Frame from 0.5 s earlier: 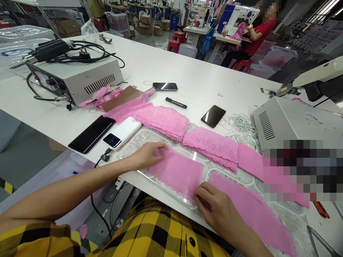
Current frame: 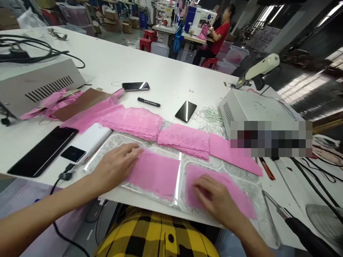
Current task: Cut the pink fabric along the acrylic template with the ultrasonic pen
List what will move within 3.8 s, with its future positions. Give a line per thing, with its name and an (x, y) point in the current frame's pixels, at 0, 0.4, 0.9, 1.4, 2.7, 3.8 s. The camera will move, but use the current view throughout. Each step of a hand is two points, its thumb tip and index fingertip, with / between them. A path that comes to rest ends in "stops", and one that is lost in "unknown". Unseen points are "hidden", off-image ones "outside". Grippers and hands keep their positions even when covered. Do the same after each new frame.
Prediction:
pink fabric panel: (150, 173) (137, 161) stops
black ultrasonic pen: (308, 239) (308, 239) (308, 239) (308, 239) (308, 239) outside
left hand: (136, 158)/(144, 153) (193, 193)/(201, 185) (198, 199)/(212, 186) (200, 200)/(212, 187) (208, 202)/(225, 194) (237, 211)/(246, 208)
right hand: (198, 188)/(193, 190) (249, 188)/(244, 187) (243, 188)/(242, 194) (234, 177)/(233, 181) (261, 210)/(253, 201) (342, 255)/outside

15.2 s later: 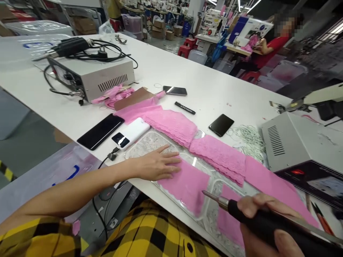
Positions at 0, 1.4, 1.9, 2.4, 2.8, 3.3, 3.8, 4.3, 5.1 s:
black ultrasonic pen: (281, 230) hidden hidden (178, 171) (167, 165) (160, 162) stops
left hand: (173, 179)/(181, 172) (152, 159)/(162, 158) (134, 166)/(152, 165) (134, 167)/(150, 167) (140, 180)/(148, 173) (148, 193)/(154, 181) (147, 196)/(152, 184) (142, 191)/(147, 181) (146, 189)/(151, 181)

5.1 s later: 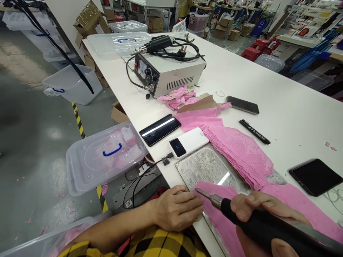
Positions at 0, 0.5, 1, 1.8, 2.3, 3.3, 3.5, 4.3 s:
black ultrasonic pen: (275, 232) (272, 231) (272, 231) (285, 224) (300, 231) outside outside outside
left hand: (200, 219)/(204, 209) (197, 217)/(203, 208) (197, 216)/(202, 209) (196, 214)/(202, 203) (194, 213)/(202, 202) (197, 201)/(208, 197) (206, 196)/(219, 197) (218, 203)/(228, 201)
right hand: (281, 237)/(267, 208) (274, 231)/(262, 206) (265, 227)/(262, 220) (277, 216)/(272, 206) (284, 220)/(279, 208) (339, 233)/(341, 225) outside (342, 238)/outside

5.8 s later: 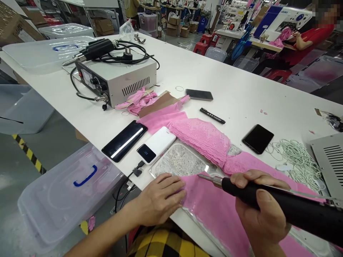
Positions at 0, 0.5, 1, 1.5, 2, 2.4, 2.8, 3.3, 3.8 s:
black ultrasonic pen: (283, 204) (270, 204) (263, 207) outside outside outside outside outside outside
left hand: (182, 202)/(188, 194) (174, 203)/(180, 194) (173, 202)/(179, 194) (190, 199)/(204, 198) (210, 202)/(215, 189) (210, 204)/(215, 189) (210, 203)/(216, 189) stops
right hand: (258, 189)/(260, 185) (246, 189)/(248, 186) (234, 189)/(236, 185) (342, 227)/(341, 216) (319, 223)/(323, 212) (310, 219)/(314, 209) (307, 218)/(313, 209) (337, 233)/(338, 224) outside

